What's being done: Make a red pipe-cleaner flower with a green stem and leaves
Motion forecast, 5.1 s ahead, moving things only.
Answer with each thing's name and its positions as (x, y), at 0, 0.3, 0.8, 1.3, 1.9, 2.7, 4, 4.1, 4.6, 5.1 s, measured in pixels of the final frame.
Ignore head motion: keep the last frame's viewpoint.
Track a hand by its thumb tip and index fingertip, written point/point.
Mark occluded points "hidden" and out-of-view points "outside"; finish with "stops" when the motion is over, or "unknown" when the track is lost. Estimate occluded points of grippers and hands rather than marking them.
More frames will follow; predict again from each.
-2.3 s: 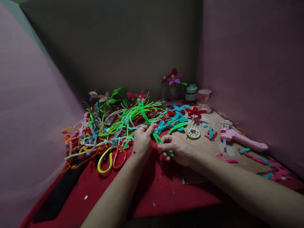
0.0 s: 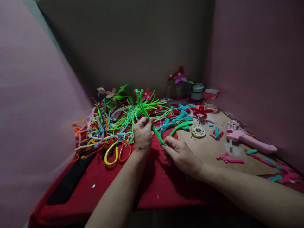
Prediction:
green pipe-cleaner bunch: (151, 124) (156, 126) (165, 128) (164, 128) (169, 127) (168, 129) (168, 131) (168, 132) (169, 129) (167, 128)
left hand: (154, 118)/(156, 121) (160, 121)/(160, 121) (169, 124)/(172, 126) (167, 122)/(168, 124) (168, 124)/(168, 125) (165, 129)/(169, 130) (166, 133)/(167, 132) (165, 132)/(167, 132) (169, 131)/(165, 137) (165, 128)/(165, 133)
right hand: (162, 146)/(167, 151) (160, 142)/(161, 143) (165, 132)/(166, 136) (166, 132)/(167, 137) (171, 128)/(172, 131) (171, 133)/(173, 136) (170, 133)/(171, 139) (170, 134)/(170, 139) (171, 137)/(171, 144) (167, 132)/(169, 138)

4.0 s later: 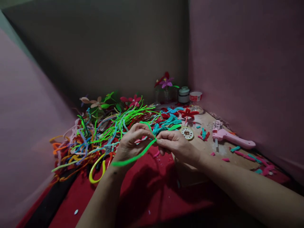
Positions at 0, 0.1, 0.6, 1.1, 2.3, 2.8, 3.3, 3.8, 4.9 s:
green pipe-cleaner bunch: (155, 139) (155, 141) (157, 137) (154, 137) (156, 135) (154, 142) (162, 148) (159, 152) (166, 154)
left hand: (153, 142)/(154, 140) (152, 141)/(154, 141) (156, 140)/(153, 146) (152, 137)/(153, 141) (154, 139)/(154, 137) (155, 142)/(151, 136) (154, 140)/(149, 135) (155, 140)/(152, 137) (155, 135)/(154, 140)
right hand: (157, 142)/(158, 148) (157, 143)/(157, 149) (159, 145)/(160, 152) (155, 140)/(157, 146) (158, 143)/(157, 149) (157, 141)/(154, 141) (156, 143)/(156, 147) (156, 141)/(157, 146) (154, 147)/(156, 150)

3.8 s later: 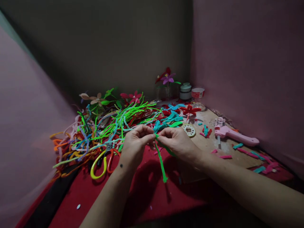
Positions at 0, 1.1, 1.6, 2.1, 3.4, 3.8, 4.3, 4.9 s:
green pipe-cleaner bunch: (161, 148) (168, 150) (158, 146) (157, 139) (156, 135) (154, 136) (153, 133) (151, 133)
left hand: (156, 136)/(154, 134) (156, 132)/(155, 137) (148, 129)/(148, 133) (153, 131)/(155, 134) (158, 133)/(155, 141) (147, 126)/(147, 127) (159, 134)/(154, 141) (158, 132)/(152, 138)
right hand: (158, 138)/(158, 143) (156, 144)/(157, 147) (156, 149)/(156, 153) (157, 143)/(157, 148) (158, 144)/(158, 146) (157, 145)/(156, 147) (157, 142)/(155, 145) (156, 138)/(156, 144)

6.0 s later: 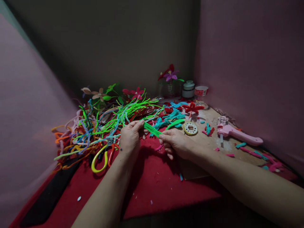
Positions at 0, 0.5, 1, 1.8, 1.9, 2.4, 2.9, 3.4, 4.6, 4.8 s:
green pipe-cleaner bunch: (154, 131) (157, 133) (163, 144) (163, 141) (163, 142) (160, 139) (156, 133) (161, 134) (166, 140) (168, 139)
left hand: (146, 121)/(145, 125) (156, 131)/(158, 124) (160, 145)/(162, 148) (159, 141)/(162, 145) (160, 141)/(161, 146) (157, 138)/(159, 140) (152, 126)/(148, 133) (160, 136)/(162, 132) (161, 138)/(162, 144) (163, 139)/(163, 144)
right hand: (158, 137)/(162, 141) (161, 139)/(164, 142) (165, 147)/(167, 149) (166, 144)/(170, 147) (166, 143)/(169, 147) (161, 140)/(166, 145) (163, 134)/(165, 138) (163, 135)/(167, 139) (169, 139)/(169, 146) (171, 139)/(172, 147)

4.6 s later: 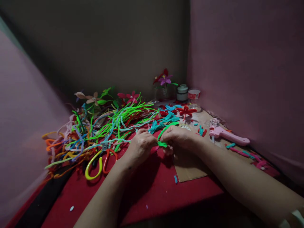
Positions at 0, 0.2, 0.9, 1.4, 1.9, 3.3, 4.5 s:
green pipe-cleaner bunch: (161, 144) (162, 143) (155, 132) (156, 136) (164, 140) (164, 141) (159, 142)
left hand: (155, 142)/(157, 147) (157, 142)/(158, 147) (153, 137)/(154, 140) (152, 136)/(154, 138) (159, 141)/(159, 147) (156, 142)/(161, 144) (156, 140)/(156, 145)
right hand: (163, 143)/(164, 149) (165, 142)/(166, 150) (155, 136)/(158, 137) (159, 136)/(160, 141) (160, 138)/(161, 138) (162, 141)/(166, 142) (159, 144)/(163, 147)

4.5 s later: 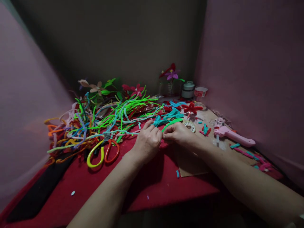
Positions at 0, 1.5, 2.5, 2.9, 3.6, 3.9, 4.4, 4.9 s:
green pipe-cleaner bunch: (162, 136) (155, 122) (156, 125) (157, 126) (161, 125) (161, 127) (157, 130) (157, 128)
left hand: (160, 134)/(159, 139) (158, 126)/(157, 127) (161, 129)/(162, 125) (162, 129)/(161, 127) (162, 130)/(163, 131) (163, 131)/(164, 134) (155, 122)/(152, 131) (164, 128)/(160, 134)
right hand: (163, 138)/(166, 141) (160, 132)/(160, 132) (160, 134)/(164, 131) (162, 134)/(165, 132) (163, 133)/(164, 136) (163, 136)/(164, 137) (160, 138)/(164, 141) (160, 137)/(163, 141)

